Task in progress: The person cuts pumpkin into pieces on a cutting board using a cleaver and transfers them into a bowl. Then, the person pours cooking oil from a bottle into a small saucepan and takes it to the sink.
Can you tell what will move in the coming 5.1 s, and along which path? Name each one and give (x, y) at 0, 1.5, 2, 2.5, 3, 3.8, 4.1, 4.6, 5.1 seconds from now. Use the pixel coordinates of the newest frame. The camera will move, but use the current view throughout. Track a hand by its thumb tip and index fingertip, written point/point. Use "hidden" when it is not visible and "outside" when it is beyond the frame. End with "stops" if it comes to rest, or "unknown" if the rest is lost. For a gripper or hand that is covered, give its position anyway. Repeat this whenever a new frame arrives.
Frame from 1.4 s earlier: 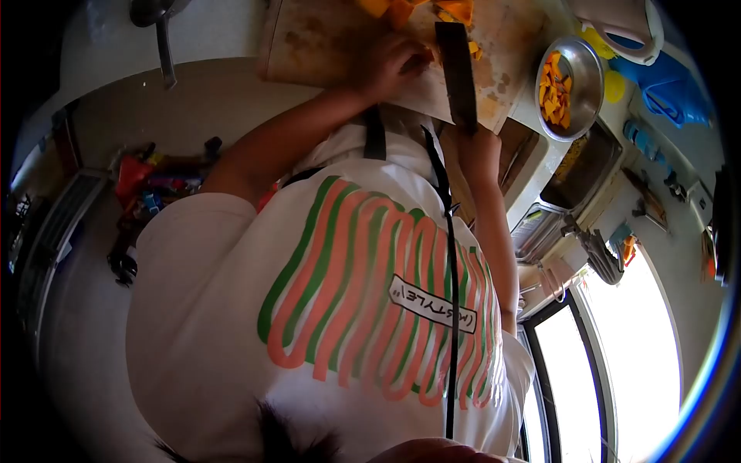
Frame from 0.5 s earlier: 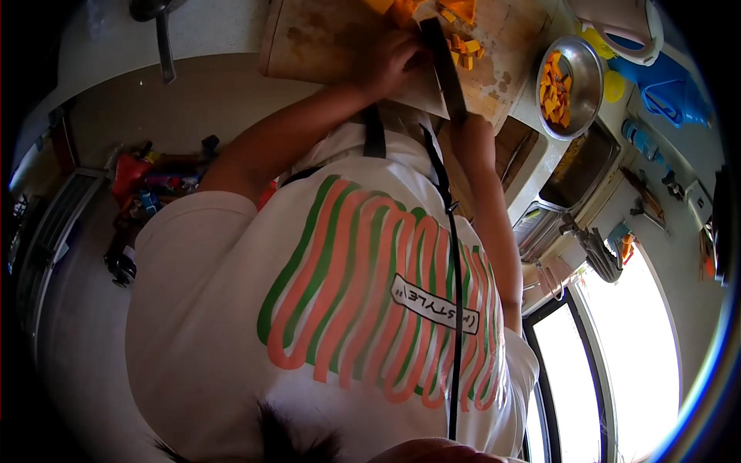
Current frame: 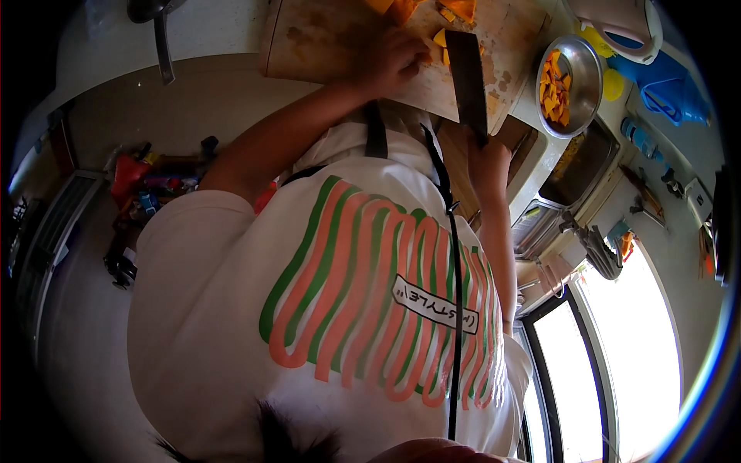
cleaver with dark blade: (468, 81) (457, 75) (467, 72) (459, 70) (451, 74) (445, 61) (462, 62) (449, 71) (457, 69)
thick pumpkin strip: (402, 9) (411, 10) (428, 47) (435, 46) (427, 55) stops
left hand: (420, 62)/(425, 52) (401, 20)/outside (425, 57)/(427, 37) (425, 56)/(427, 36) (428, 59)/(428, 44) (434, 53)/(415, 58) (427, 57)/(416, 58) (431, 54)/(425, 49) (430, 55)/(423, 55)
right hand: (468, 129)/(474, 146) (457, 121)/(465, 126) (466, 119)/(469, 130) (461, 120)/(465, 128) (459, 126)/(461, 132) (459, 110)/(461, 119) (468, 109)/(473, 123) (462, 123)/(464, 131) (463, 113)/(472, 133)

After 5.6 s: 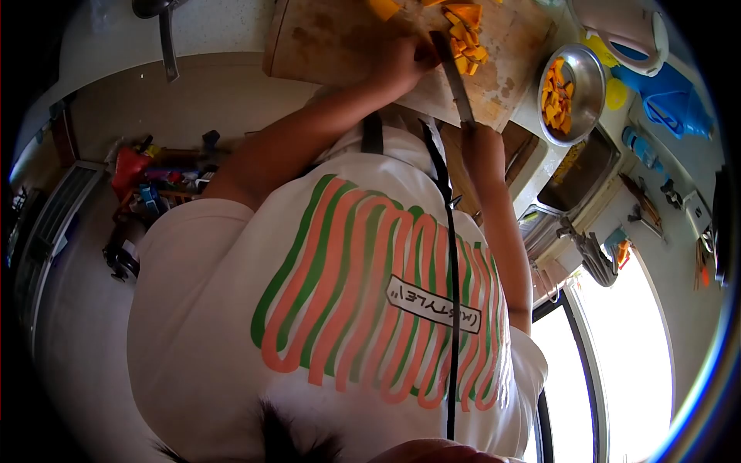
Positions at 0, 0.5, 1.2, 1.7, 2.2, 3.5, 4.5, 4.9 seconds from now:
thick pumpkin strip: (430, 57) (430, 57) (425, 56) (426, 62) (422, 61) (406, 51) (406, 45) (413, 35)
left hand: (440, 59)/(430, 55) (432, 57)/(427, 60) (428, 59)/(426, 57) (429, 60)/(429, 61) (425, 60)/(428, 63) (418, 51)/(416, 40) (405, 46)/(407, 38) (409, 49)/(408, 41)
right hand: (464, 125)/(465, 135) (465, 128)/(470, 138) (465, 114)/(472, 122) (456, 126)/(468, 145) (455, 123)/(462, 136) (464, 122)/(468, 132) (451, 118)/(455, 128) (453, 118)/(457, 128)

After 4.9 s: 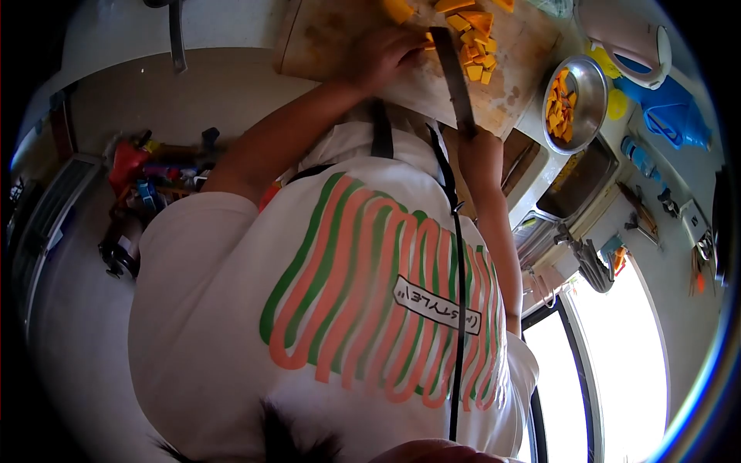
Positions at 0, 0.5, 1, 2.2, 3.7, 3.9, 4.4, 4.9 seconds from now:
cleaver with dark blade: (453, 76) (455, 83) (453, 79) (463, 65) (429, 56) (427, 55) (428, 50) (415, 47)
curved pumpkin strip: (398, 8) (398, 8) (398, 8) (399, 36) (402, 48) (402, 50) stops
left hand: (422, 55)/(421, 47) (418, 52)/(422, 44) (415, 53)/(415, 47) (390, 45)/(387, 26) (400, 65)/(394, 43) (400, 65)/(393, 43) (400, 69)/(394, 46) (400, 70)/(394, 49)
right hand: (462, 125)/(464, 135) (461, 131)/(467, 138) (459, 125)/(463, 135) (465, 113)/(466, 121) (451, 108)/(455, 117) (448, 102)/(451, 110) (450, 101)/(454, 108) (440, 91)/(448, 102)

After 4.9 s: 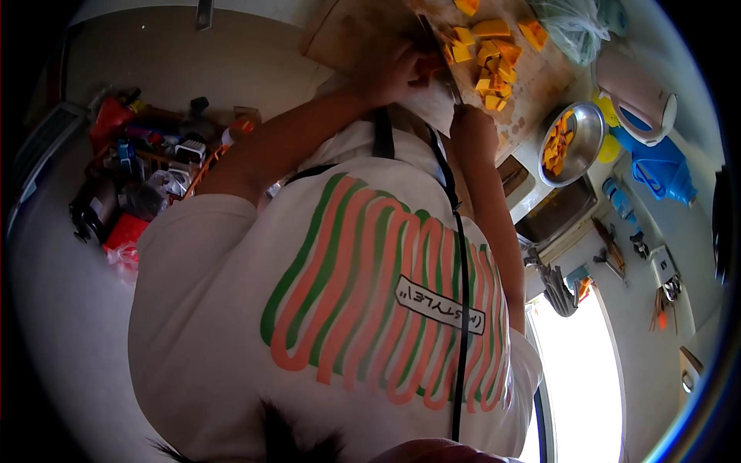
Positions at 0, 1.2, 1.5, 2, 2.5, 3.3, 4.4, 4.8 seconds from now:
cleaver with dark blade: (441, 60) (444, 49) (449, 67) (428, 51) (440, 72) (451, 72) (515, 85) (518, 89)
pumpkin wedge: (467, 6) (467, 6) (467, 6) (467, 6) (467, 6) (467, 6) (485, 3) outside
left hand: (422, 79)/(424, 58) (424, 81)/(424, 61) (423, 78)/(421, 65) (423, 82)/(421, 73) (422, 81)/(424, 72) (420, 81)/(421, 73) (472, 31)/(482, 4) (470, 10)/outside
right hand: (455, 107)/(459, 118) (453, 99)/(456, 104) (458, 121)/(459, 126) (444, 102)/(447, 109) (449, 123)/(451, 129) (454, 120)/(457, 130) (488, 119)/(486, 133) (486, 123)/(481, 146)

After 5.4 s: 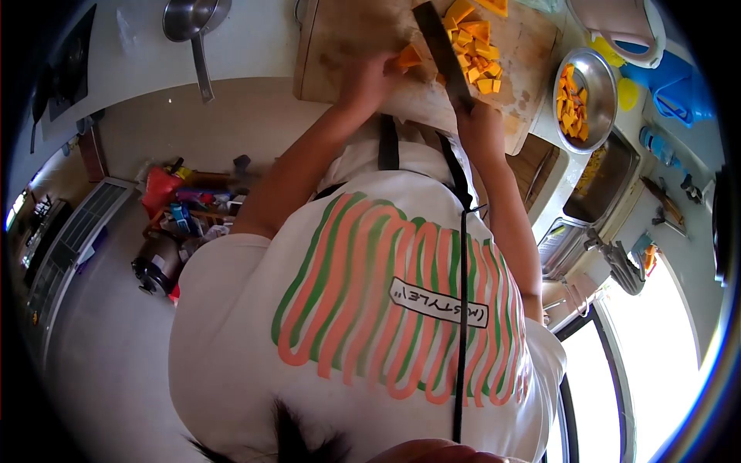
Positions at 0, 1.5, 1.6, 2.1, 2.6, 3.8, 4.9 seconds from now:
cleaver with dark blade: (442, 53) (417, 60) (413, 52) (421, 64) (426, 63) (521, 71) (472, 68)
flat pumpkin slice: (459, 12) (459, 12) (459, 12) (459, 12) (459, 12) (459, 12) (387, 24)
left hand: (403, 71)/(397, 58) (404, 73)/(396, 67) (402, 73)/(395, 69) (401, 72)/(398, 66) (401, 73)/(397, 66) (489, 71)/(479, 43) (377, 29)/(376, 18)
right hand: (456, 101)/(459, 110) (445, 102)/(453, 110) (442, 95)/(449, 102) (445, 108)/(452, 117) (446, 109)/(456, 118) (488, 108)/(486, 123) (461, 115)/(463, 135)

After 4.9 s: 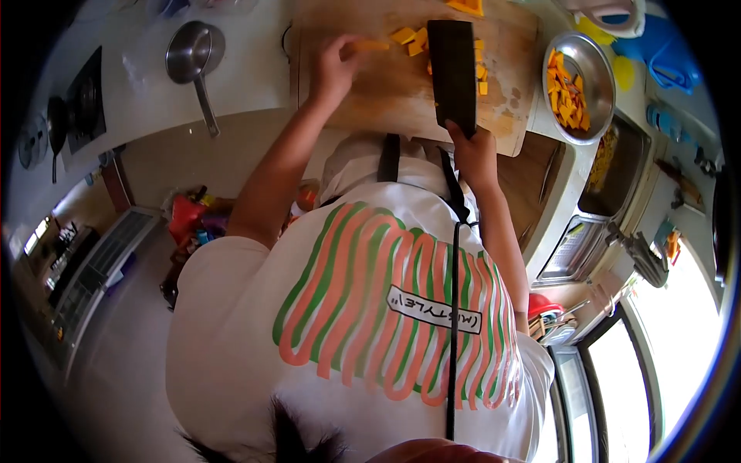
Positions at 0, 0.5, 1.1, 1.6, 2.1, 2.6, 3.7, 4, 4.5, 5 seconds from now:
cleaver with dark blade: (453, 74) (413, 78) (423, 77) (414, 87) (405, 80) (394, 74) (392, 70) (377, 67) (366, 67) (371, 76)
flat pumpkin slice: (368, 45) (390, 72) (387, 78) (383, 82) (378, 83) (377, 84) (372, 83) (372, 84) hidden hidden
left hand: (360, 52)/(357, 40) (371, 82)/(372, 85) (385, 96)/(383, 76) (380, 96)/(378, 89) (376, 100)/(372, 92) (372, 102)/(369, 94) stops
right hand: (449, 123)/(455, 142) (440, 125)/(444, 128) (442, 122)/(449, 128) (439, 131)/(443, 135) (429, 121)/(438, 128) (422, 116)/(432, 122) (416, 116)/(425, 120) (409, 111)/(421, 112) (394, 99)/(406, 107) (397, 114)/(412, 117)

